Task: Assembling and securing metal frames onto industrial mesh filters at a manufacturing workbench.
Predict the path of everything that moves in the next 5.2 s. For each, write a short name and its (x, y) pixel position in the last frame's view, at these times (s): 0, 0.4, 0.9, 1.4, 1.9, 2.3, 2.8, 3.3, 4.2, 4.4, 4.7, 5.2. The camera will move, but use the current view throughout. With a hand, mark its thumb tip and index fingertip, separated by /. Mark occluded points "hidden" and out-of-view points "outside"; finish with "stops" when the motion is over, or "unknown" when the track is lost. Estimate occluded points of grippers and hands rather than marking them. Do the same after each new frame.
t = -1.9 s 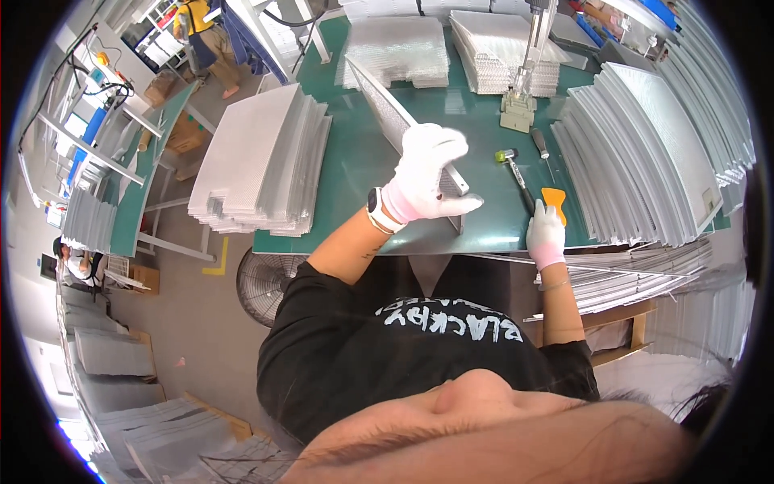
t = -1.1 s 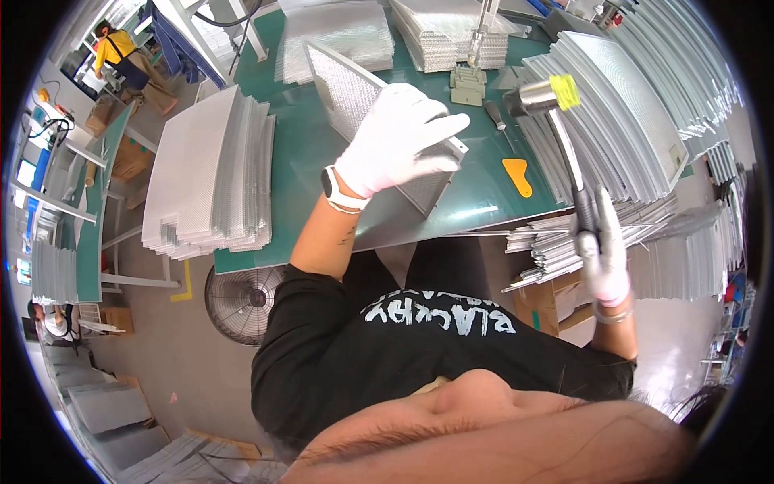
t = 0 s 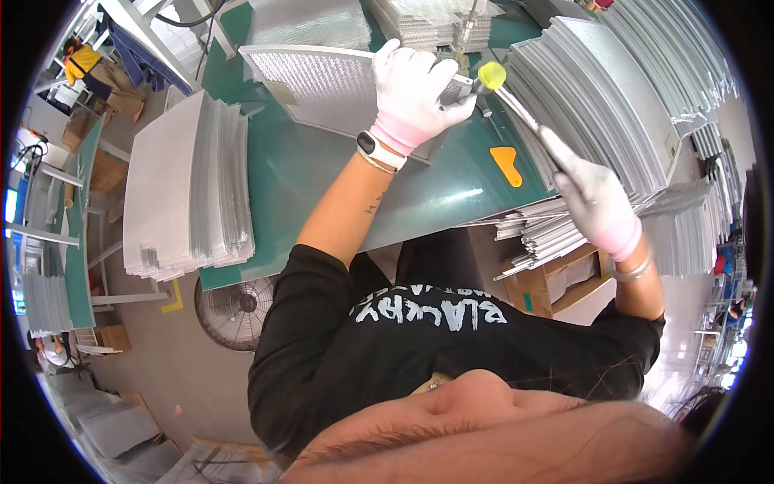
framed metal mesh filter: (345, 94) (345, 92) (341, 95) (320, 115) (323, 162) (320, 163) (357, 166) (381, 164) (382, 160) (389, 158) (400, 160) (458, 192)
small mallet with yellow tip: (532, 127) (528, 122) (514, 150) (477, 157) (484, 165) stops
left hand: (467, 98)/(453, 72) (462, 101)/(453, 77) (458, 109)/(449, 89) (367, 120)/(353, 109) (172, 180)/(195, 173) (180, 175)/(203, 168) (205, 154)/(231, 147) (228, 121)/(261, 130) (224, 126)/(284, 125) (231, 127)/(290, 113) (258, 121)/(292, 110) (304, 107)/(342, 95)
right hand: (573, 166)/(564, 117) (560, 176)/(552, 125) (529, 188)/(521, 154) (481, 166)/(480, 140) (455, 193)/(449, 171) (473, 193)/(467, 172) (512, 147)/(509, 127) (488, 169)/(484, 145) (480, 188)/(480, 161) (472, 196)/(472, 166) (479, 196)/(487, 162) (561, 223)/(573, 196)

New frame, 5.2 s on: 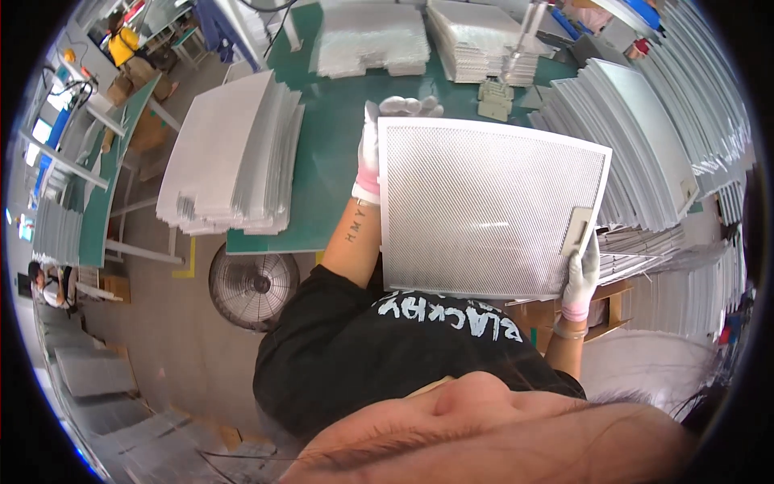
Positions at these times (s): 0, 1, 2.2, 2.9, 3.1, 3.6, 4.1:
framed metal mesh filter: (486, 208) (648, 132) stops
notched fine mesh sheet: hidden hidden (378, 153) (377, 147) (390, 151) (387, 146) (379, 134)
notched fine mesh sheet: (213, 148) (219, 139) (369, 158) (372, 153) (387, 157) (403, 147) (185, 118)
left hand: (365, 102)/(401, 97) (228, 199)/(200, 190) (376, 258)/(342, 218) (331, 166)/(307, 144) (359, 179)/(330, 160) (346, 181)/(325, 160) (149, 201)/(124, 177)
right hand: (576, 252)/(590, 229) (693, 205)/(695, 200) (449, 200)/(448, 181) (410, 192)/(418, 162) (433, 193)/(437, 166) (475, 166)/(483, 131) (360, 99)/(361, 68)

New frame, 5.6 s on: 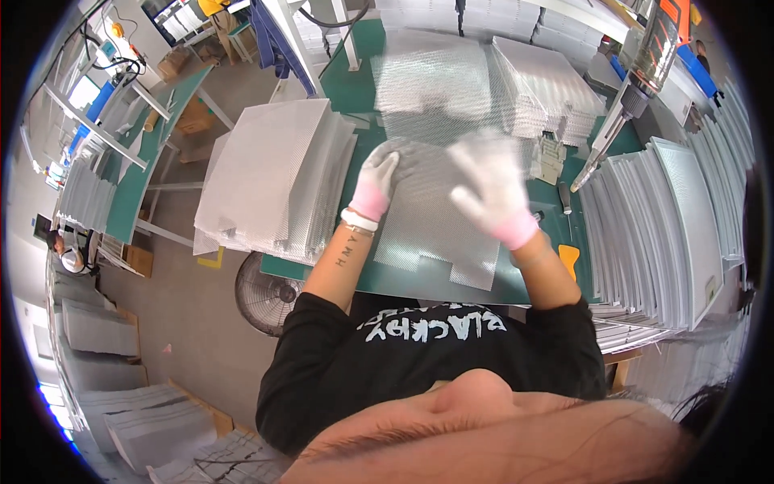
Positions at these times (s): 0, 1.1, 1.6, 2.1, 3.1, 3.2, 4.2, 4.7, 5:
notched coarse mesh sheet: (450, 115) (451, 212) (451, 210) (452, 210) hidden hidden hidden hidden hidden
notched shiny mesh sheet: (547, 77) (547, 77) (547, 77) (545, 86) (470, 201) (467, 203) (457, 229) (450, 247) (450, 252)
beige plastic latch: hidden hidden hidden hidden hidden hidden (553, 161) (465, 304) (447, 318)
left hand: (396, 155)/(405, 143) (413, 237)/(399, 205) (413, 239)/(399, 205) (413, 240)/(412, 204) (419, 245)/(396, 207) (419, 248)/(398, 209) (412, 268)/(417, 228) (419, 311)/(428, 313) (421, 313)/(428, 300)
right hand: (456, 191)/(458, 147) (486, 251)/(502, 226) (486, 250)/(501, 225) (535, 133)/(556, 125) (511, 247)/(534, 210) (508, 248)/(531, 212) (546, 177)/(545, 157) (470, 298)/(471, 288) (449, 316)/(443, 308)

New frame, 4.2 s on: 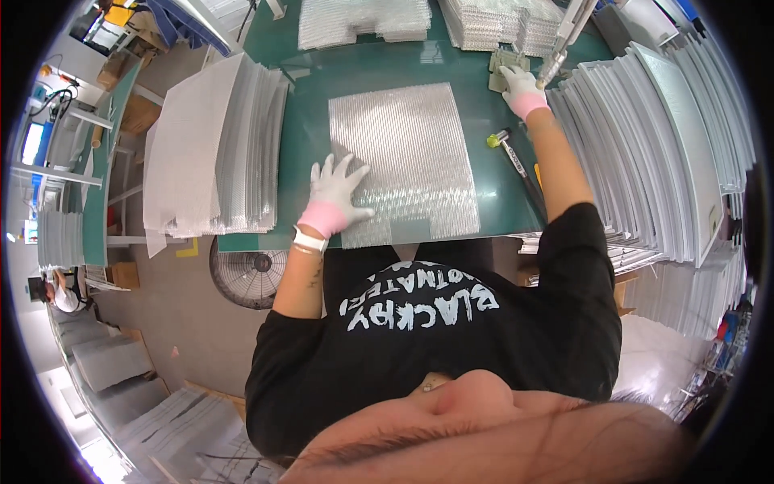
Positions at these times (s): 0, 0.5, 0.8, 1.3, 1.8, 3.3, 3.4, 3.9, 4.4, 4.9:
notched shiny mesh sheet: (403, 163) (398, 183) (402, 187) (403, 196) (402, 200) (416, 218) (417, 220) (403, 172) stops
beige plastic latch: (508, 70) (427, 250) (416, 264) (418, 273) (415, 274) (449, 277) (450, 277) (416, 219) stops
bendable aluminum frame strip: hidden hidden (502, 238) (502, 238) (502, 238) (502, 238) (502, 238) (481, 236) (449, 318) (480, 318)
left hand: (368, 215)/(364, 170) (386, 260)/(398, 259) (391, 260)/(396, 244) (386, 257)/(398, 251) (409, 261)/(415, 270) (447, 252)/(455, 221) (448, 251)/(456, 222) (442, 278)/(456, 262) (304, 305)/(333, 298) (337, 281)/(348, 276)
right hand: (504, 89)/(499, 68) (437, 236)/(436, 225) (422, 258)/(414, 250) (422, 264)/(416, 260) (444, 244)/(434, 247) (458, 257)/(460, 239) (464, 249)/(458, 243) (510, 233)/(507, 238) (593, 271)/(585, 266) (507, 147)/(491, 147)

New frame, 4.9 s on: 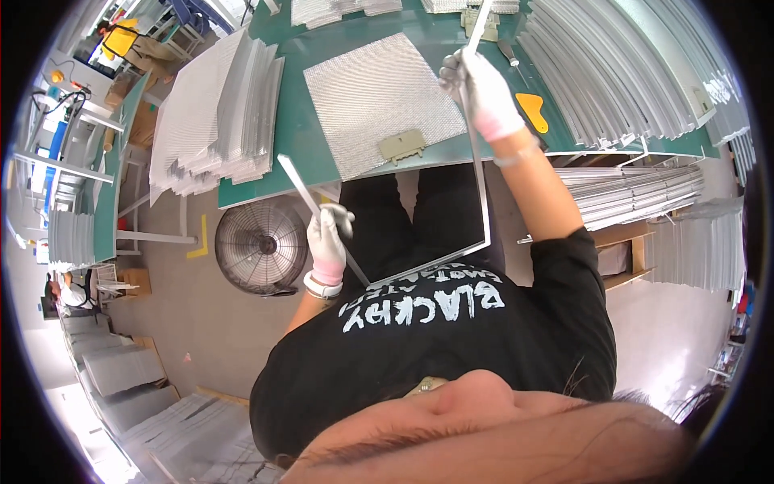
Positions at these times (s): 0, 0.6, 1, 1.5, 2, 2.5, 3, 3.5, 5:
notched shiny mesh sheet: (382, 104) (388, 126) (381, 110) (381, 113) (374, 111) (356, 77) (352, 81) (367, 79) outside
beige plastic latch: (402, 145) (381, 182) (376, 161) (387, 166) (363, 158) (355, 119) (359, 122) (377, 117) (375, 6)
bendable aluminum frame strip: (481, 242) (483, 229) (470, 213) (470, 219) (466, 216) (454, 200) (465, 195) (470, 180) (459, 91)
left hand: (325, 212)/(339, 211) (428, 177)/(440, 171) (428, 181)/(438, 182) (384, 184)/(391, 149) (424, 189)/(429, 185) (425, 120)/(425, 106) (430, 113)/(428, 101) (329, 144)/(320, 130) (277, 46)/(266, 33)
right hand: (467, 55)/(455, 61) (459, 153)/(463, 129) (444, 159)/(453, 134) (442, 164)/(448, 141) (437, 159)/(442, 136) (441, 145)/(439, 118) (439, 130)/(434, 109) (426, 98)/(434, 98) outside

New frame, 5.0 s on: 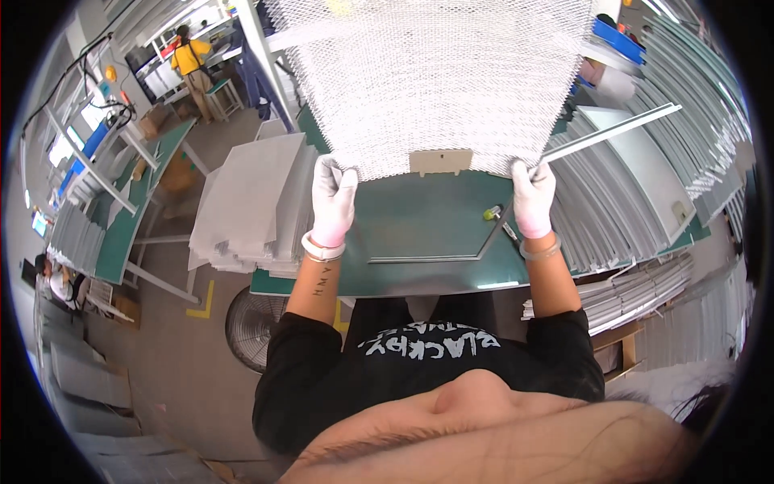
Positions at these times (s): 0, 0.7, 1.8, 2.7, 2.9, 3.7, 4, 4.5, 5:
notched shiny mesh sheet: (435, 79) (431, 96) (429, 110) (431, 179) (430, 188) (428, 204) (434, 241) (445, 312) (449, 317)
beige plastic latch: (440, 161) (438, 176) (432, 201) (429, 240) (430, 238) (427, 240) (428, 245) (430, 251) hidden
bendable aluminum frame strip: (490, 240) (490, 233) (492, 235) (498, 229) (491, 233) (486, 224) (536, 195) (496, 254) (504, 260)
left hand: (354, 171)/(347, 157) (348, 189)/(342, 170) (343, 183)/(346, 170) (370, 224)/(365, 205) (362, 217)/(359, 183) (351, 195)/(354, 174) (363, 247)/(372, 243) (364, 269)/(374, 270) (443, 275)/(450, 263)
right hand: (515, 161)/(518, 154) (510, 168)/(508, 152) (512, 186)/(510, 177) (490, 219)/(489, 208) (509, 195)/(508, 173) (511, 169)/(507, 156) (527, 203)/(523, 200) (547, 326)/(532, 292) (542, 319)/(529, 298)

